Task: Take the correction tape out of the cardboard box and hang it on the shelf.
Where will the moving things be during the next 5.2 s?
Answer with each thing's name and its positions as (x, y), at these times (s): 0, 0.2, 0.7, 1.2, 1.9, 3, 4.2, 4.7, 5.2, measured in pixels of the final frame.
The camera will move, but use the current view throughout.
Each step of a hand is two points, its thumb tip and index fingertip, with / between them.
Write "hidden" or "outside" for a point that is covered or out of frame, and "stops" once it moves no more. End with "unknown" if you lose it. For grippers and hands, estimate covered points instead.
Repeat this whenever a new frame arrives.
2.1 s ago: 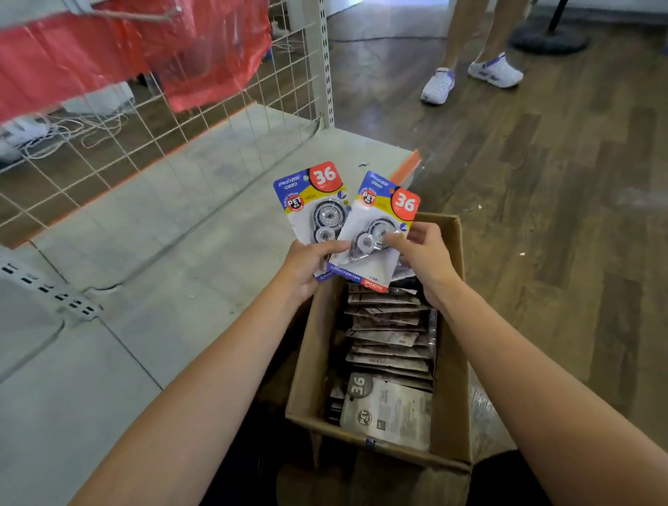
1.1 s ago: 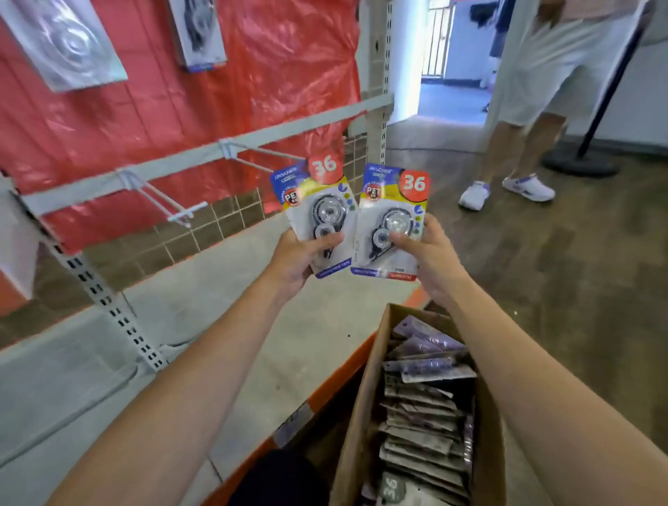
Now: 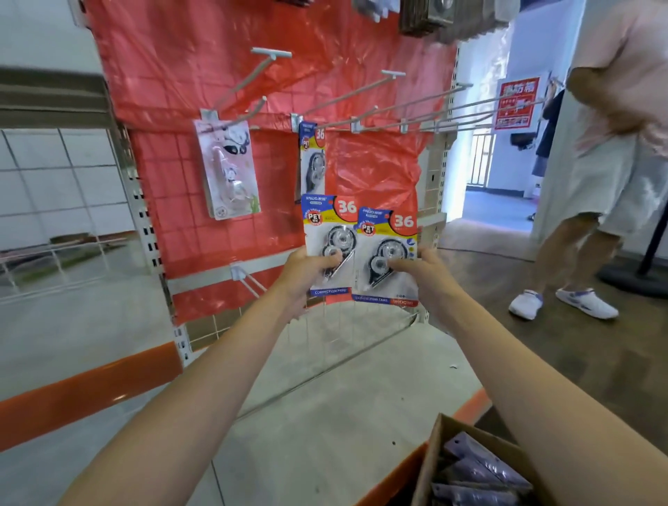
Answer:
blue and yellow correction tape pack: (329, 246) (316, 227) (353, 149) (369, 153) (332, 153) (332, 153) hidden hidden hidden
blue and yellow correction tape pack: (386, 257) (373, 240) (409, 173) (426, 174) (410, 180) (369, 157) (328, 165) hidden hidden
left hand: (343, 258)/(344, 245) (329, 244)/(329, 230) (363, 172)/(353, 161) (378, 167)/(368, 162) (323, 220)/(324, 232) (371, 174)/(364, 161) (409, 255)/(395, 251) (473, 415)/(462, 397) outside
right hand: (380, 262)/(387, 250) (363, 250)/(376, 238) (400, 178)/(419, 170) (420, 178)/(439, 168) (403, 187)/(422, 182) (383, 179)/(390, 177) (483, 347)/(487, 323) (498, 463)/(501, 439) outside/(524, 505)

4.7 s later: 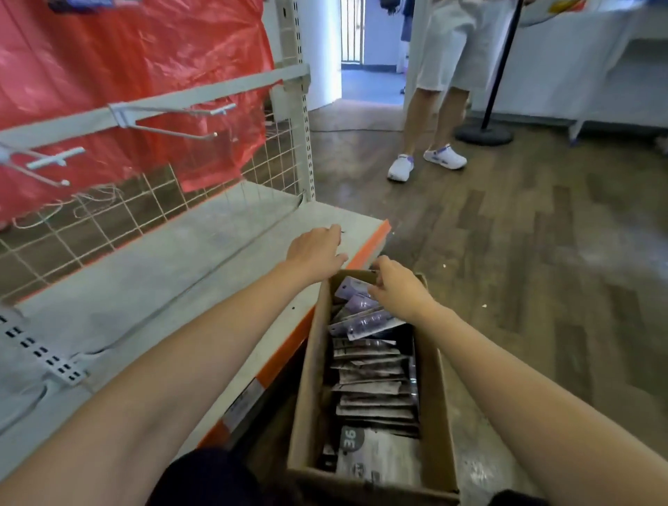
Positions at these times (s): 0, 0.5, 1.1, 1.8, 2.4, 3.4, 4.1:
purple correction tape pack: (360, 321) (360, 321) (382, 313) (404, 299) (388, 293) (300, 296) (291, 306)
olive correction tape pack: hidden hidden hidden (371, 322) (357, 280) (222, 333) (250, 322)
left hand: (345, 249)/(335, 237) (363, 348)/(354, 332) (356, 316)/(355, 315) (353, 326)/(352, 323) (372, 256)/(371, 260) (210, 345)/(209, 324) (224, 331)/(212, 314)
right hand: (369, 281)/(371, 262) (396, 329)/(395, 309) (408, 317)/(402, 303) (412, 302)/(419, 300) (395, 292)/(388, 289) (292, 301)/(292, 291) (274, 315)/(273, 305)

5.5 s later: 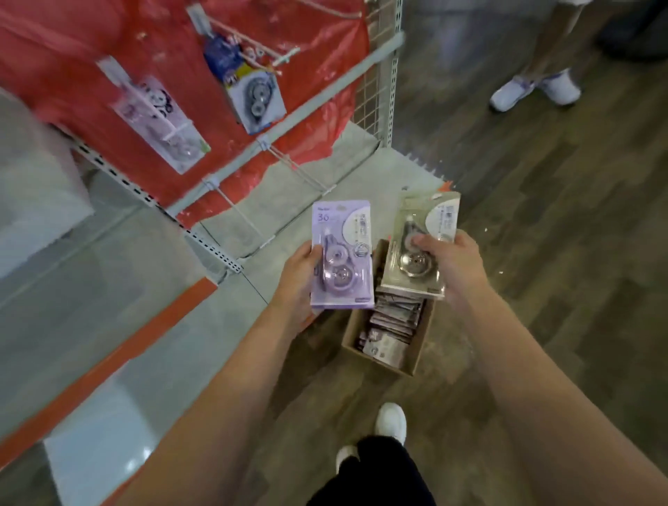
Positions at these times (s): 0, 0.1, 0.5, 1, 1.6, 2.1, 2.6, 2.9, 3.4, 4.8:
purple correction tape pack: (342, 255) (322, 247) (285, 199) (388, 2) outside outside outside outside outside outside
olive correction tape pack: (421, 245) (422, 235) (437, 182) hidden hidden outside outside outside outside outside
left hand: (325, 248)/(339, 246) (298, 237)/(315, 235) (250, 193)/(271, 187) (338, 4)/outside outside outside outside outside outside outside
right hand: (402, 240)/(417, 229) (408, 230)/(419, 215) (405, 179)/(417, 159) outside outside outside outside outside outside outside

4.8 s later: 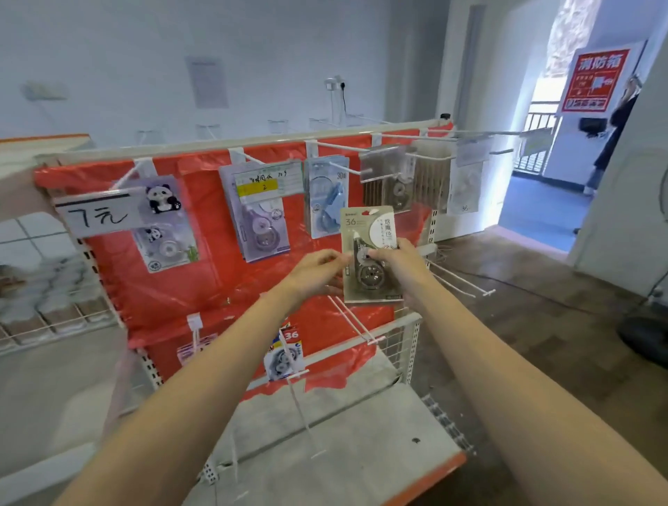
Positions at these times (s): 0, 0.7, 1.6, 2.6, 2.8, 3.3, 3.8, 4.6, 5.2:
olive correction tape pack: (371, 255) (479, 195) (426, 182) (400, 190) (400, 190) hidden hidden hidden hidden
left hand: (350, 255)/(350, 265) (449, 220)/(439, 207) (411, 199)/(392, 202) (401, 332)/(393, 322) (395, 399)/(392, 380) outside outside outside outside
right hand: (364, 254)/(374, 244) (448, 210)/(448, 214) (445, 236)/(444, 229) (416, 341)/(418, 323) (419, 407)/(423, 383) outside outside outside outside

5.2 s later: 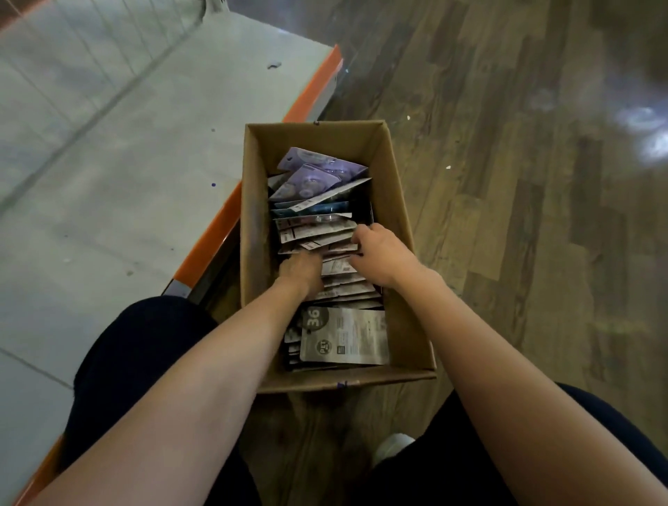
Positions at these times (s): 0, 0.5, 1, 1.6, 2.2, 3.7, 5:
pink panda correction tape pack: hidden (329, 224) (372, 197) (396, 183) (387, 154) (79, 128) outside
pink panda correction tape pack: hidden hidden hidden (330, 199) (327, 149) outside hidden
left hand: (316, 277)/(320, 258) (311, 219)/(317, 225) (323, 242)/(310, 228) (312, 165)/(314, 173) (274, 117)/(297, 131) (77, 150)/(4, 78) outside
right hand: (351, 252)/(353, 235) (356, 222)/(369, 205) (367, 202)/(383, 191) (396, 179)/(402, 176) (391, 155)/(384, 153) (69, 128)/outside (4, 23)/outside

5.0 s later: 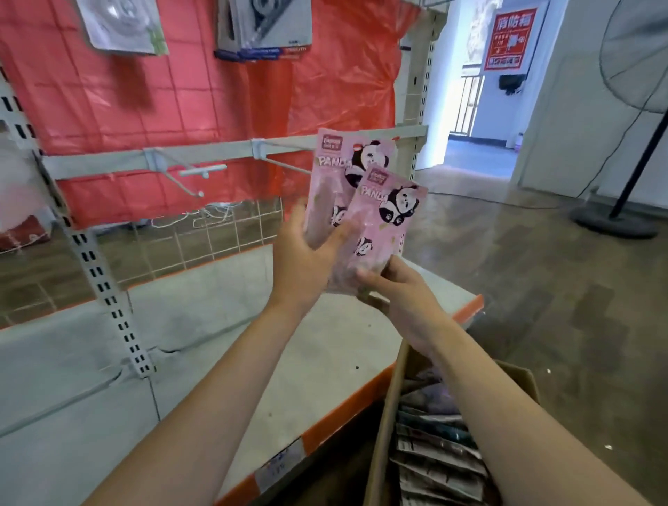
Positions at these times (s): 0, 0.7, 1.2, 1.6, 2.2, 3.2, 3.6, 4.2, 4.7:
pink panda correction tape pack: (376, 230) outside outside outside outside outside outside outside outside
pink panda correction tape pack: (342, 186) outside outside outside outside outside stops
left hand: (363, 217)/(337, 211) outside outside outside outside outside outside outside (188, 77)/(159, 92)
right hand: (354, 279)/(356, 271) (235, 51)/(251, 55) outside outside outside outside outside (194, 74)/(194, 29) (248, 115)/(241, 79)

